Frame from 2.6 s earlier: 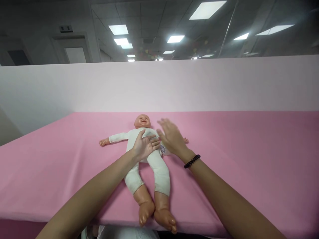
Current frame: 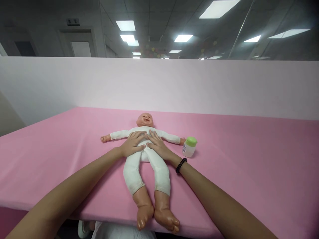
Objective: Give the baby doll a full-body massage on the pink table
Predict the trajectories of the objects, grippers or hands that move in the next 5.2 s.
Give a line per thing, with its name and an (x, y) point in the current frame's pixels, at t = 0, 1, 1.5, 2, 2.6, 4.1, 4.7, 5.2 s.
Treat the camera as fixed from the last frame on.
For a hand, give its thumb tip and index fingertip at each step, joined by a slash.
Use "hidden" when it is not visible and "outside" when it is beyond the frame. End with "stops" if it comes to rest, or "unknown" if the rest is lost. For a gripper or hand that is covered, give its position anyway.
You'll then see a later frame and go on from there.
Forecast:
left hand: (147, 145)/(151, 138) (141, 140)/(141, 131) (144, 144)/(148, 135) (141, 140)/(140, 131) (141, 140)/(141, 131) (143, 143)/(148, 135) (140, 140)/(145, 138) (142, 140)/(142, 132)
right hand: (146, 142)/(145, 132) (148, 142)/(149, 133) (149, 143)/(145, 135) (152, 141)/(151, 134) (149, 141)/(150, 132) (149, 143)/(145, 134) (154, 141)/(149, 138) (149, 142)/(150, 132)

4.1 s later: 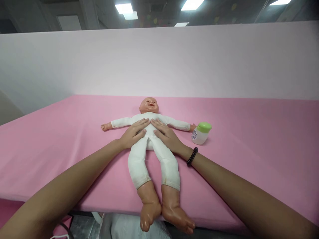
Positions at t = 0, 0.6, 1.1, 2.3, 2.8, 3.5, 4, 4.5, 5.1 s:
left hand: (146, 131)/(152, 122) (144, 127)/(148, 125) (146, 128)/(145, 118) (131, 124)/(131, 117) (116, 125)/(114, 121) (119, 112)/(118, 111) (137, 125)/(144, 120) (119, 114)/(118, 113) (136, 125)/(140, 118)
right hand: (154, 131)/(149, 121) (159, 129)/(153, 125) (153, 129)/(155, 118) (169, 125)/(171, 119) (185, 126)/(186, 123) (188, 113)/(188, 113) (164, 129)/(154, 121) (186, 117)/(193, 113) (169, 124)/(170, 114)

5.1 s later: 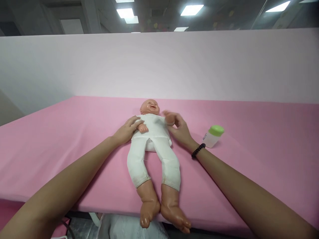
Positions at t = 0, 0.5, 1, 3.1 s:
left hand: (136, 126)/(140, 119) (126, 116)/(124, 113) (127, 118)/(122, 113) (129, 120)/(126, 112)
right hand: (168, 125)/(170, 116) (178, 119)/(183, 115) (176, 122)/(182, 116) (181, 118)/(190, 113)

